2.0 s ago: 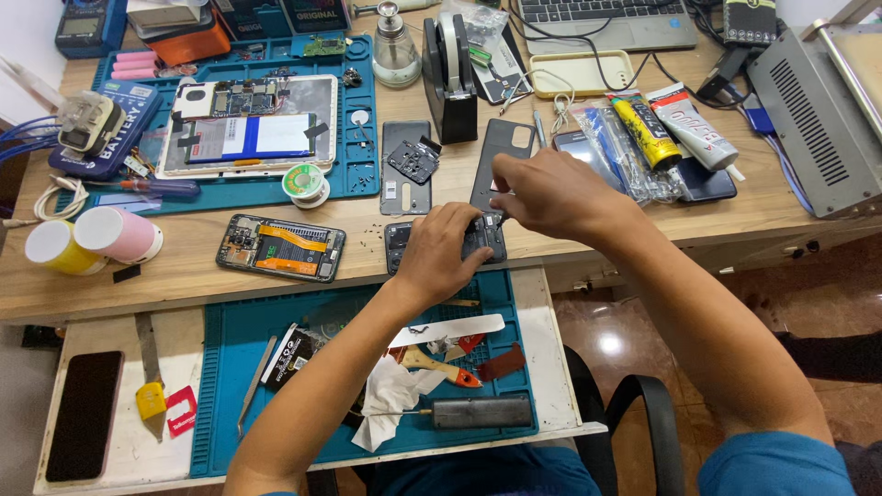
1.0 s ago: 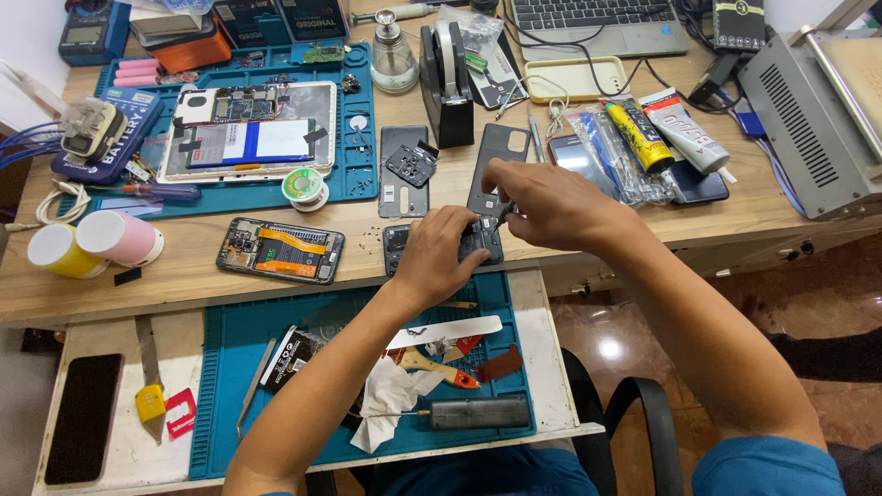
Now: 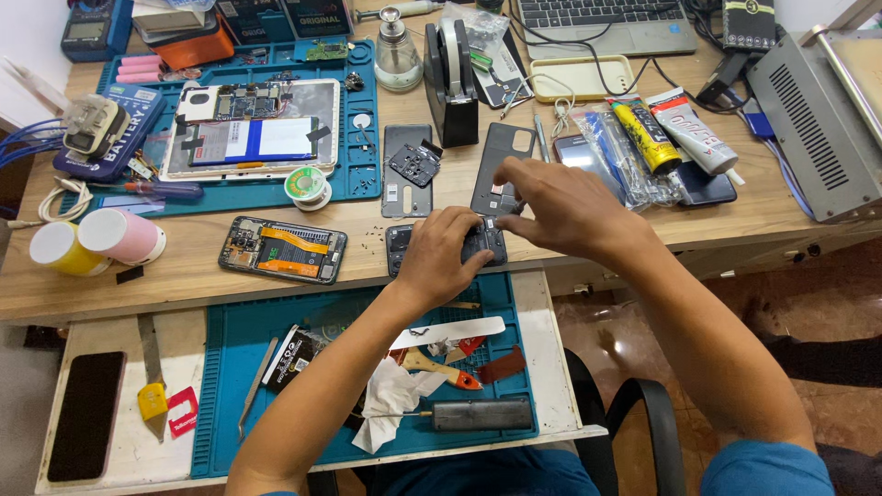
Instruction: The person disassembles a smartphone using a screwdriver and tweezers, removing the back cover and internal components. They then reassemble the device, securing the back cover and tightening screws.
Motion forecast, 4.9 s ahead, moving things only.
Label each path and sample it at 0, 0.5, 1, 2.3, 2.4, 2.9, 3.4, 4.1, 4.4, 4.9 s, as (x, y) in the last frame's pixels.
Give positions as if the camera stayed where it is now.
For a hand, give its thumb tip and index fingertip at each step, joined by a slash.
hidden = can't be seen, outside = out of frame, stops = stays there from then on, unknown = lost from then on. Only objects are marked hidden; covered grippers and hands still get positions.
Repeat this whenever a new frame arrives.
small precision screwdriver: (510, 204) (510, 206) (513, 208) (492, 212) (492, 213) (495, 215) (499, 211) (495, 211) (492, 208) hidden
left hand: (487, 253)/(481, 223) (488, 253)/(482, 225) (487, 253)/(481, 224) (463, 224)/(467, 229) (464, 224)/(468, 229) (477, 194)/(477, 192) (468, 196)/(474, 192) (481, 257)/(473, 226) stops
right hand: (506, 218)/(501, 186) (506, 218)/(500, 183) (516, 215)/(512, 202) (498, 202)/(496, 204) (494, 211)/(483, 202) (498, 202)/(503, 194) (498, 208)/(490, 195) (501, 210)/(486, 193) (493, 211)/(490, 188) (494, 209)/(492, 197)

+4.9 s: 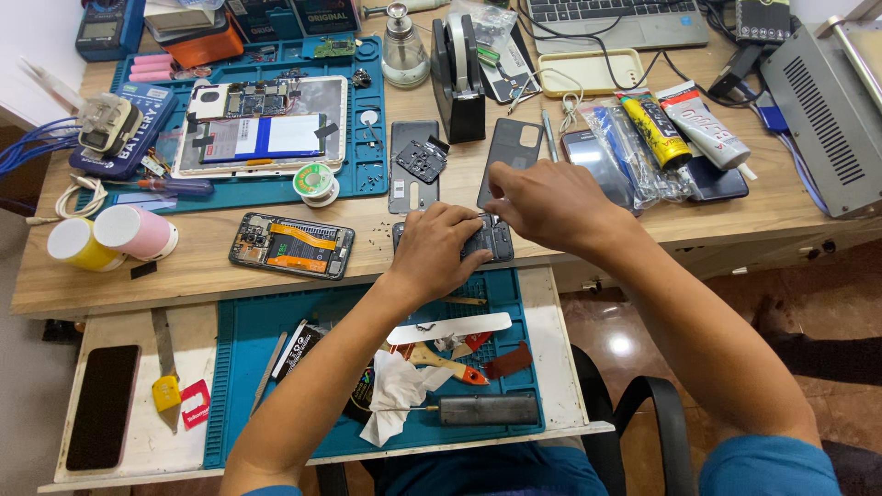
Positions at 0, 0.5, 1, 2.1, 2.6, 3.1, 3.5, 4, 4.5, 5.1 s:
small precision screwdriver: hidden hidden hidden (510, 203) (525, 196) (541, 199) (531, 205) hidden hidden hidden
left hand: (489, 252)/(481, 223) (489, 253)/(481, 222) (489, 252)/(481, 224) (486, 254)/(480, 224) (493, 230)/(495, 217) (495, 223)/(494, 222) (482, 198)/(478, 201) (474, 204)/(472, 191) (487, 176)/(486, 160) (489, 240)/(486, 222)
right hand: (501, 203)/(498, 192) (508, 202)/(498, 187) (504, 203)/(496, 192) (505, 214)/(496, 185) (519, 201)/(520, 187) (537, 198)/(537, 190) (529, 201)/(535, 197) (516, 189)/(515, 184) (505, 184)/(523, 185) (512, 189)/(503, 172)

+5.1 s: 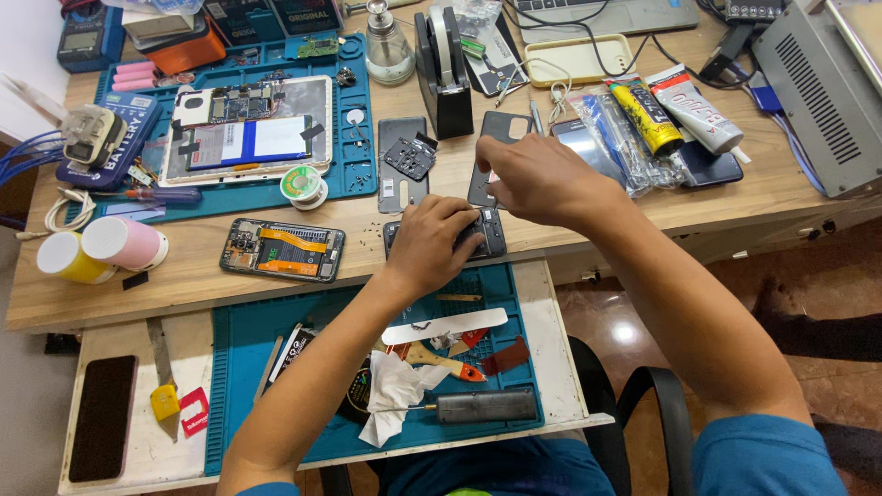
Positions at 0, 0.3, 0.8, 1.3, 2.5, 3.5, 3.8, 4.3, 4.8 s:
black smartphone with back cover off and black battery: (445, 238) (445, 238) (445, 238) (445, 238) (445, 238) (445, 238) (445, 238) (445, 238) (431, 257)
small precision screwdriver: hidden (503, 189) hidden hidden (518, 187) (612, 239) (553, 266) (480, 298) (502, 294)
left hand: (479, 237)/(476, 218) (480, 237)/(476, 216) (479, 238)/(477, 217) (478, 238)/(476, 218) (483, 217)/(482, 201) (478, 263)/(488, 257) (467, 310)/(469, 291) (449, 272)/(453, 267) (447, 267)/(450, 276)
right hand: (499, 184)/(490, 167) (510, 189)/(493, 167) (492, 196)/(493, 169) (495, 186)/(501, 172) (519, 193)/(514, 171) (603, 248)/(622, 250) (497, 275)/(493, 243) (494, 276)/(485, 274) (498, 285)/(488, 269)

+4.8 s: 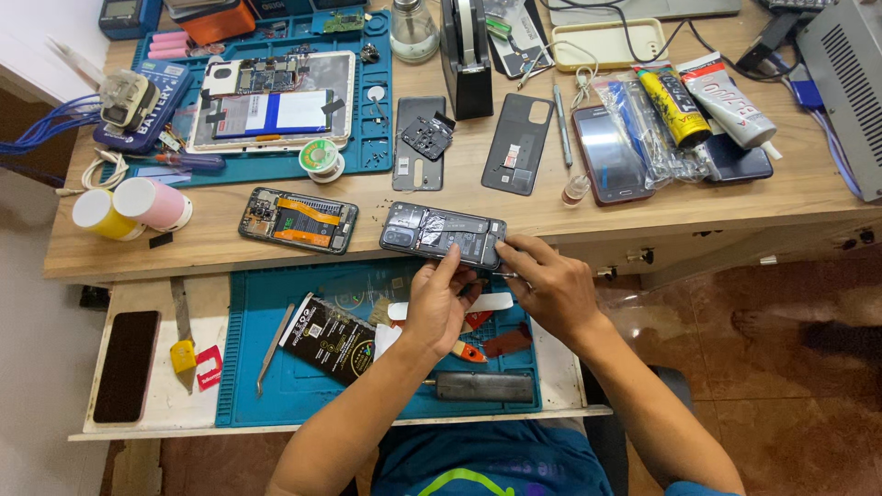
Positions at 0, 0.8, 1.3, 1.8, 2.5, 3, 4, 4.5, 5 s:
black smartphone with back cover off and black battery: (442, 236) (441, 246) (431, 249) (433, 249) (440, 245) (440, 244) (454, 239) (461, 236) (458, 223)
small precision screwdriver: (510, 276) (539, 285) (519, 295) (520, 296) (525, 307) (522, 312) (542, 282) (550, 270) (552, 241)
left hand: (457, 245)/(459, 254) (432, 240)/(460, 217) (417, 235)/(452, 217) (416, 234)/(459, 219) (431, 239)/(454, 223) (432, 238)/(453, 224) (447, 249)/(460, 237) (467, 251)/(480, 253) (466, 241)/(471, 245)
right hand: (507, 266)/(497, 250) (496, 290)/(493, 274) (471, 298)/(477, 272) (479, 293)/(478, 271) (480, 300)/(484, 274) (471, 304)/(476, 280) (503, 279)/(518, 252) (519, 263)/(531, 247) (548, 252)/(557, 231)

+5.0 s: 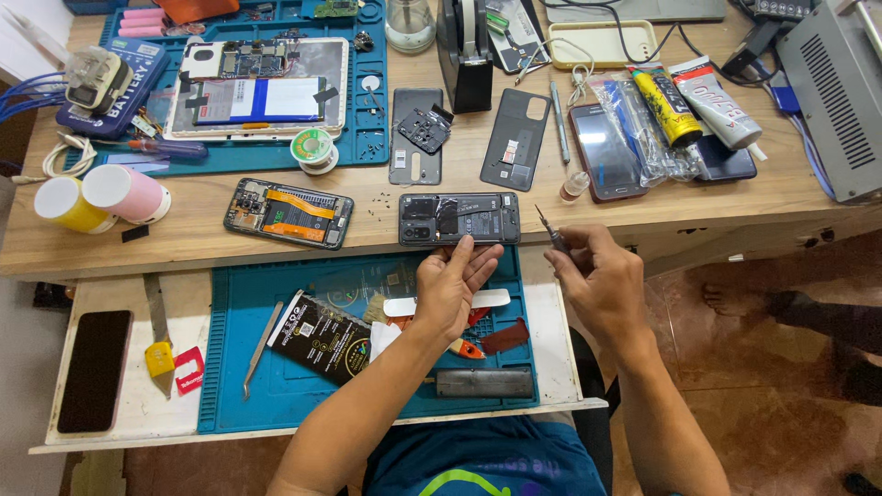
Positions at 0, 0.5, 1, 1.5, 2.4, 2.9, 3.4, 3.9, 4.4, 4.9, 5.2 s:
small precision screwdriver: (557, 240) (544, 238) (544, 234) (549, 231) (537, 204) (534, 204) (524, 197) (528, 195) (528, 192) (551, 228) (547, 230)
left hand: (469, 239)/(472, 243) (473, 235)/(473, 241) (475, 234)/(479, 243) (480, 242)/(485, 260) (504, 259)/(495, 225) stops
right hand: (552, 251)/(562, 229) (530, 237)/(530, 229) (533, 233)/(532, 224) (534, 224)/(532, 218) (539, 205)/(546, 200) (538, 204)/(537, 205) (530, 201)/(501, 174) (529, 199)/(509, 178) (527, 194)/(528, 175) (536, 229)/(540, 228) (537, 230)/(532, 224)

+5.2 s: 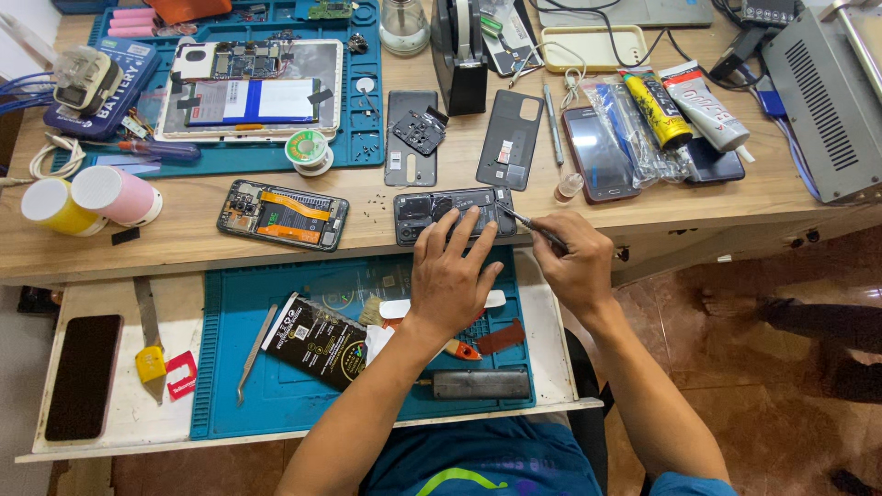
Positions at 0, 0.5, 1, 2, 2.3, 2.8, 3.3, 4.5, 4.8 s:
small precision screwdriver: (543, 231) (543, 233) (543, 222) (478, 227) (475, 228) (437, 226) (428, 223) (435, 208) hidden
left hand: (500, 263)/(493, 227) (501, 263)/(494, 228) (501, 267)/(494, 226) (430, 241)/(429, 222) (430, 240)/(429, 221) (431, 240)/(429, 221) (432, 240)/(430, 222) (419, 246)/(403, 189) (420, 245)/(403, 191)
right hand: (533, 232)/(529, 225) (533, 233)/(531, 227) (543, 225)/(542, 217) (466, 230)/(463, 219) (465, 231)/(463, 222) (446, 226)/(436, 225) (431, 223)/(408, 203) (439, 233)/(422, 199) (437, 222)/(428, 201)

